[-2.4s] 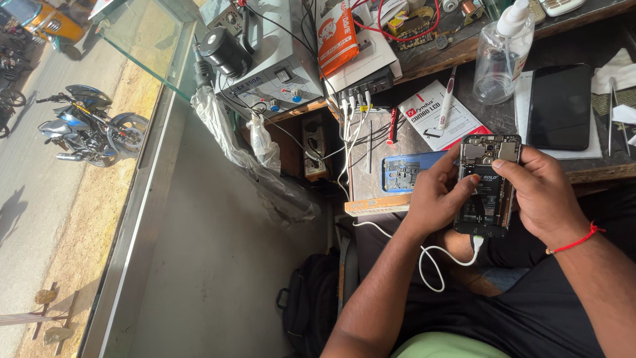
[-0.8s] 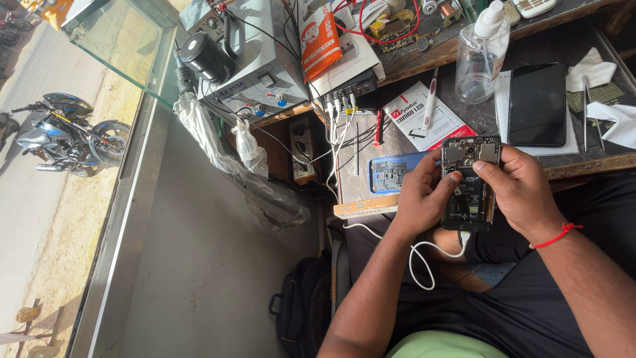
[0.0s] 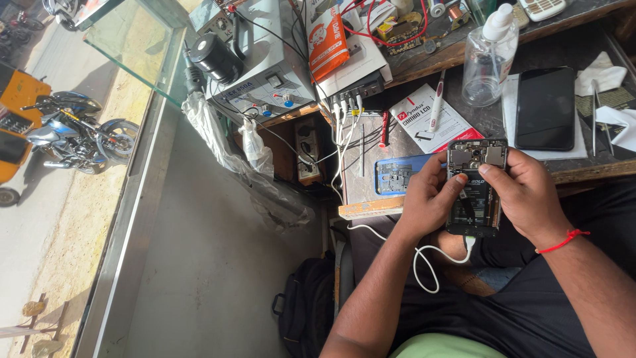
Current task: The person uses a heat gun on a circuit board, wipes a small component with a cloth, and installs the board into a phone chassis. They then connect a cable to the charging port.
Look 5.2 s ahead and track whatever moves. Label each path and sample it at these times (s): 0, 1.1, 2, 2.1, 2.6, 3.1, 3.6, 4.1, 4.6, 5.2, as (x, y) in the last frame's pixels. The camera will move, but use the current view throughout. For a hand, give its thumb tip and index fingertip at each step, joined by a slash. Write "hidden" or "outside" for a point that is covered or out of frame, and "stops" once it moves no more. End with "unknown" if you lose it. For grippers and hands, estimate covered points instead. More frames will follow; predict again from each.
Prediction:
left hand: (463, 177)/(461, 153) (460, 179)/(456, 154) (453, 170)/(456, 161) (452, 170)/(455, 163) (453, 171)/(455, 162) (454, 171)/(455, 162) (454, 171)/(456, 162) (452, 166)/(457, 153) (465, 187)/(453, 149) (462, 181)/(452, 150)
right hand: (484, 168)/(474, 161) (480, 168)/(471, 162) (480, 172)/(470, 166) (483, 174)/(470, 167) (490, 173)/(477, 171) (491, 172)/(479, 171) (492, 172)/(479, 171) (489, 169)/(474, 162) (478, 177)/(470, 161) (474, 179)/(469, 163)

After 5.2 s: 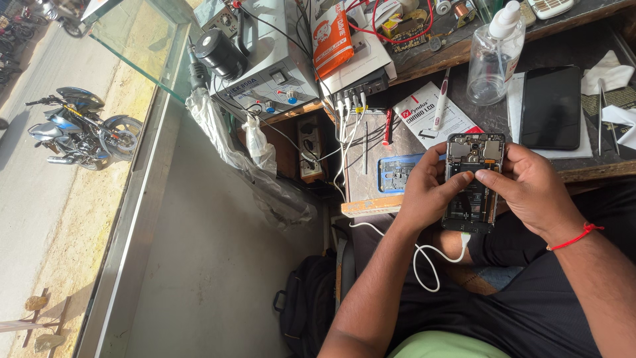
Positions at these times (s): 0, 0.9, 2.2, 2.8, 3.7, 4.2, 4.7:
left hand: (468, 177)/(459, 145) (467, 172)/(456, 143) (458, 163)/(457, 143) (455, 165)/(457, 145) (458, 170)/(455, 145) (460, 168)/(455, 145) (466, 166)/(455, 152)
right hand: (480, 174)/(475, 158) (475, 181)/(474, 158) (472, 176)/(472, 159) (476, 169)/(472, 159) (469, 187)/(466, 158) (469, 183)/(466, 160) (470, 187)/(466, 169)

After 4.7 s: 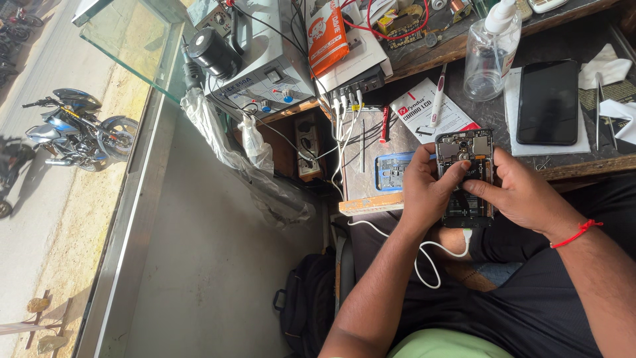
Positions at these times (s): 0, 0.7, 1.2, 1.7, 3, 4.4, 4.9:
right hand: (467, 184)/(464, 167) (463, 188)/(459, 165) (463, 188)/(459, 166) (474, 173)/(461, 168) (484, 167)/(476, 179) stops

